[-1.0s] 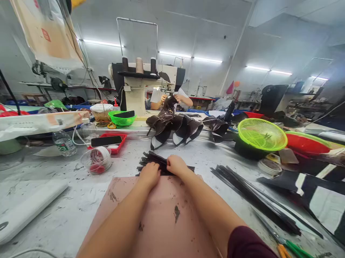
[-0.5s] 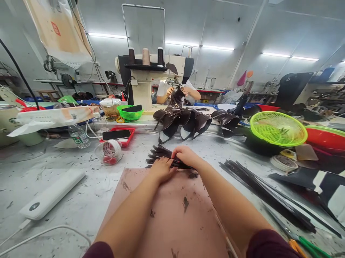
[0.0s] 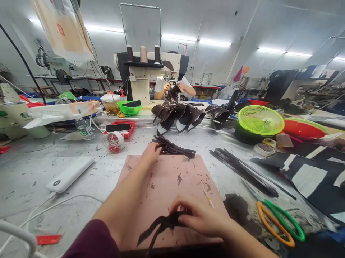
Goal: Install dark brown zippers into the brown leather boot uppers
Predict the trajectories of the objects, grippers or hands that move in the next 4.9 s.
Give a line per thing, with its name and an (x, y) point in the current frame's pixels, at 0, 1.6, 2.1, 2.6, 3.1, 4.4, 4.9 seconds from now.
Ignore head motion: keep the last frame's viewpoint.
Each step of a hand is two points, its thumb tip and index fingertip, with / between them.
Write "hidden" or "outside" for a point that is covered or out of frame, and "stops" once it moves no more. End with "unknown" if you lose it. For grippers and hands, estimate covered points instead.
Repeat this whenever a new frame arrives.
dark brown zipper: (164, 223) (182, 220) (180, 220) stops
brown leather boot upper: (307, 179) (307, 179) (318, 163) outside outside outside outside
left hand: (160, 147)/(160, 145) (147, 221)/(142, 231) unknown
right hand: (182, 220)/(170, 218) (194, 232)/(187, 217) (284, 174)/(281, 171) outside outside/(306, 243) (170, 257)/(176, 255) (166, 232)/(171, 238)

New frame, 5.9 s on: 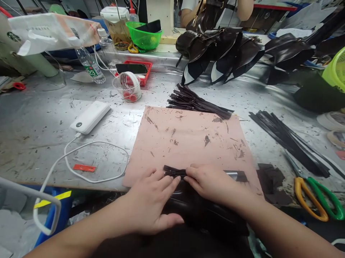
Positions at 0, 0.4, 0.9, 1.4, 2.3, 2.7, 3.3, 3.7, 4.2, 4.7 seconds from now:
dark brown zipper: (202, 174) (200, 173) (198, 171) (204, 170) (205, 166) (203, 164) (205, 166) (202, 167) (199, 168) (199, 168)
brown leather boot upper: (202, 211) (204, 211) (210, 208) (212, 200) (199, 191) (197, 189) (201, 191) (200, 194) (200, 193) (199, 190)
scissors with yellow and green handles: (308, 188) (308, 188) (308, 188) (308, 188) (308, 188) (308, 188) (306, 178) (298, 229) (250, 219) (269, 225)
left hand: (180, 217)/(180, 179) (190, 212)/(182, 180) (201, 236)/(195, 185) (206, 235)/(203, 185) (236, 238)/(222, 185) (229, 189)/(224, 182) (221, 179)/(232, 169) (218, 181)/(229, 172) stops
right hand: (187, 176)/(190, 181) (190, 177)/(196, 178) (201, 172)/(207, 179) (221, 174)/(225, 180) (233, 172)/(236, 177) (234, 171)/(239, 178) (317, 190)/(307, 175) (283, 218)/(279, 192) (238, 205)/(230, 196) (261, 213)/(240, 203)

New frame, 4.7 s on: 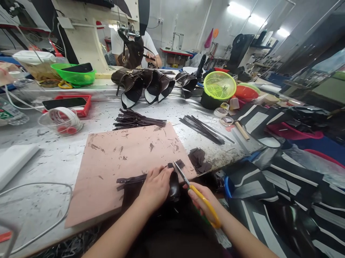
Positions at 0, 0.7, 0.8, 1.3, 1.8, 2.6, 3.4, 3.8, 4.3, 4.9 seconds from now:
dark brown zipper: (147, 176) (141, 176) (140, 177) (135, 199) (129, 216) (119, 227) (166, 199) hidden hidden hidden
brown leather boot upper: (154, 195) (155, 195) (156, 195) (172, 216) (172, 239) (170, 244) (169, 236) (159, 237) (162, 232) outside
scissors with yellow and green handles: (197, 193) (221, 172) (219, 158) stops
left hand: (165, 179)/(172, 169) (168, 176)/(165, 164) (167, 176)/(166, 169) (174, 188)/(179, 182) (172, 203)/(180, 195) (168, 212)/(173, 205) (159, 214)/(163, 204) (127, 253)/(139, 226) (129, 252)/(140, 230) outside
right hand: (188, 188)/(184, 189) (219, 171)/(222, 161) (219, 160)/(222, 152) (182, 179)/(178, 182) (183, 194)/(178, 199) (188, 189)/(188, 193) (192, 210)/(194, 216) (190, 201)/(182, 202) (203, 211)/(195, 217) (178, 230)/(178, 230)

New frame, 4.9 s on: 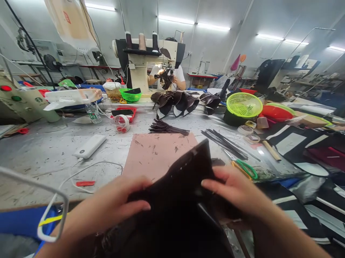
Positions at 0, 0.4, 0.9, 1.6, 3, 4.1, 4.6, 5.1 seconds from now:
dark brown zipper: hidden (164, 127) (172, 166) (155, 171) hidden hidden hidden (153, 178)
brown leather boot upper: (181, 197) (175, 118) (171, 154) (173, 153) (178, 168) (177, 166) stops
left hand: (148, 202)/(155, 191) (141, 140)/(147, 135) (161, 173)/(161, 173) (151, 150)/(147, 149) (153, 188)/(156, 183) (168, 190)/(165, 175) (171, 197)/(167, 178) (173, 199)/(172, 176)
right hand: (199, 180)/(198, 187) (192, 122)/(189, 125) unknown

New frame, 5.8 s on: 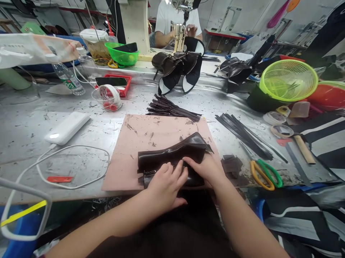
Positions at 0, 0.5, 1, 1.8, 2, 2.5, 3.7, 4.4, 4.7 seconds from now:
dark brown zipper: (147, 176) (153, 172) (155, 172) (154, 170) (155, 170) (167, 170) (165, 175) (168, 174) (168, 173)
thin white pen-like tool: hidden hidden hidden hidden (213, 143) hidden (178, 171) (184, 169) (177, 170)
left hand: (186, 201)/(185, 169) (190, 201)/(187, 171) (190, 199)/(185, 175) (190, 193)/(187, 171) (189, 193)/(187, 171) (163, 191)/(168, 180) stops
right hand: (185, 156)/(187, 147) (193, 157)/(191, 150) (193, 154)/(191, 149) (197, 153)/(197, 143) (208, 145)/(209, 140) unknown

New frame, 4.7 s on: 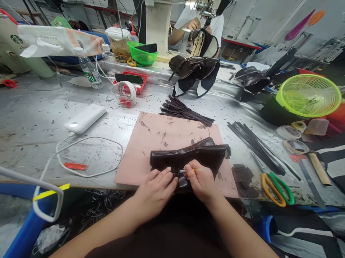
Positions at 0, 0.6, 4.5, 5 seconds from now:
brown leather boot upper: (189, 160) (188, 159) outside outside
right hand: (188, 166)/(186, 174) (188, 165)/(186, 173) outside outside/(341, 170)

